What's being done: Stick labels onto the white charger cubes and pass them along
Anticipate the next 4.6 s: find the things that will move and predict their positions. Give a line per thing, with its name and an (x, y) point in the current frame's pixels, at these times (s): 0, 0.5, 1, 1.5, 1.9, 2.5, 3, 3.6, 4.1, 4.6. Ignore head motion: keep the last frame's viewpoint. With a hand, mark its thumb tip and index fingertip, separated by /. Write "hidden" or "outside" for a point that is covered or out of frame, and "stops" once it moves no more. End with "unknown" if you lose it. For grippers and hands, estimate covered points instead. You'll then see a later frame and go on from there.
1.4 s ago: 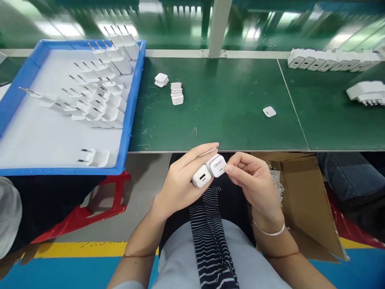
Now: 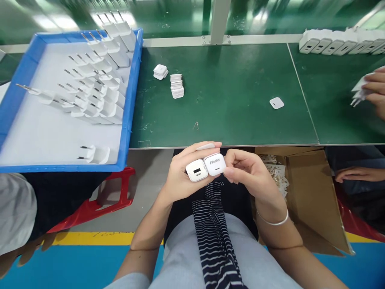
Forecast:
pair of white charger cubes: (206, 168) (207, 173) (208, 172) (207, 159) (211, 158) (210, 158) (211, 159) (213, 158) (210, 157) (208, 158)
white square logo label: (206, 147) (213, 155) (214, 154) (218, 159) (207, 166) (206, 166) (206, 168) (207, 165) (203, 164) (201, 165)
left hand: (222, 176)/(224, 152) (218, 183)/(226, 164) (217, 182)/(224, 165) (220, 163)/(218, 144) (218, 160)/(219, 142) (215, 159)/(217, 140) (215, 159)/(219, 141) (218, 159)/(221, 140) (221, 157)/(221, 139) (214, 156)/(213, 136)
right hand: (217, 171)/(232, 176) (220, 155)/(223, 149) (218, 152)/(217, 155) (224, 158)/(228, 158) (214, 165)/(217, 166) (210, 164)/(216, 163) (210, 164)/(222, 165) (210, 162)/(228, 165) (206, 173)/(228, 166) (203, 163)/(222, 161)

